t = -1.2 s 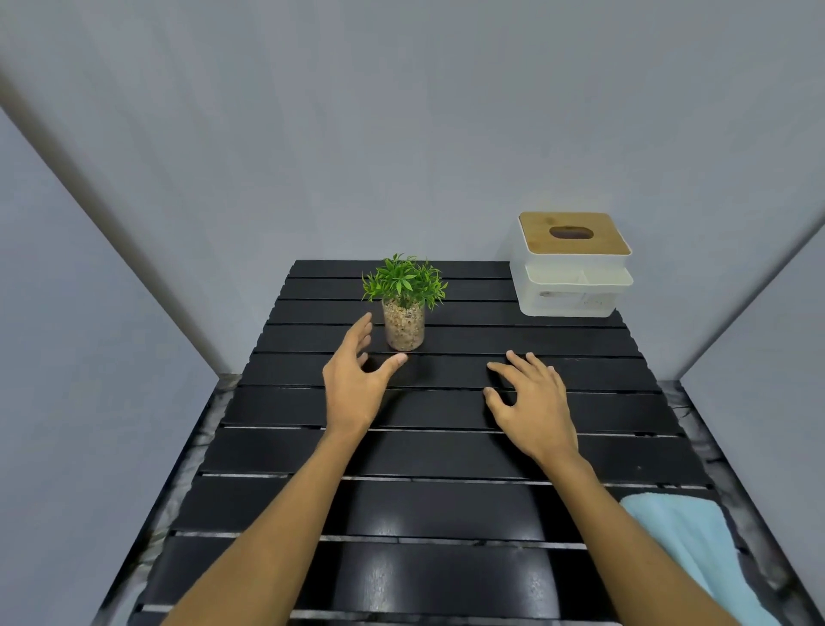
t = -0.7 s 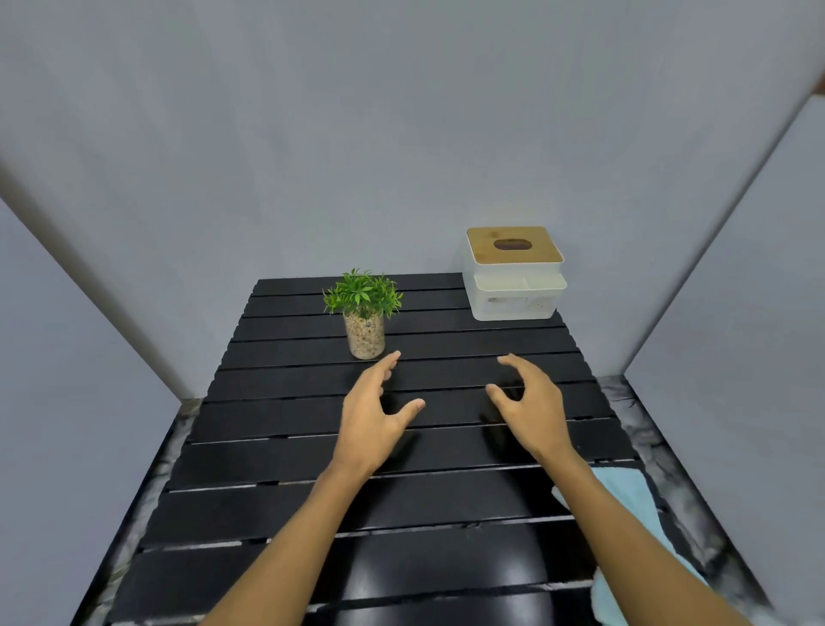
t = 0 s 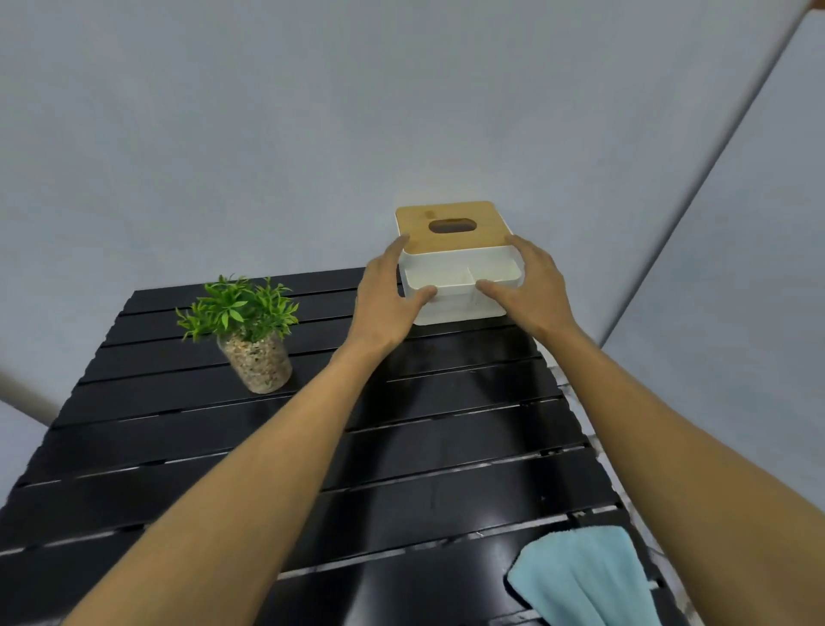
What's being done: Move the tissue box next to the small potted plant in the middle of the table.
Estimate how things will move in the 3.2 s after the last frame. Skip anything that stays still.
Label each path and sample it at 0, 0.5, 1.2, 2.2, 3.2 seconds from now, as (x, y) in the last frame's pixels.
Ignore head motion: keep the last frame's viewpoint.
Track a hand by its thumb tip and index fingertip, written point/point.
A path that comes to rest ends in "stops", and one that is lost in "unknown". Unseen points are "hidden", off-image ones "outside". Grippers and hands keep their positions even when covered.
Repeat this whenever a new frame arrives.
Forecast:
white tissue box with wooden lid: (456, 261) (439, 269) (369, 305) (360, 307) (356, 311)
left hand: (434, 287)/(404, 236) (415, 298)/(388, 255) (344, 343)/(309, 292) (334, 346)/(298, 292) (325, 362)/(287, 306)
right hand: (478, 279)/(507, 237) (460, 290)/(496, 242) (396, 337)/(432, 276) (391, 338)/(427, 277) (413, 331)/(461, 271)

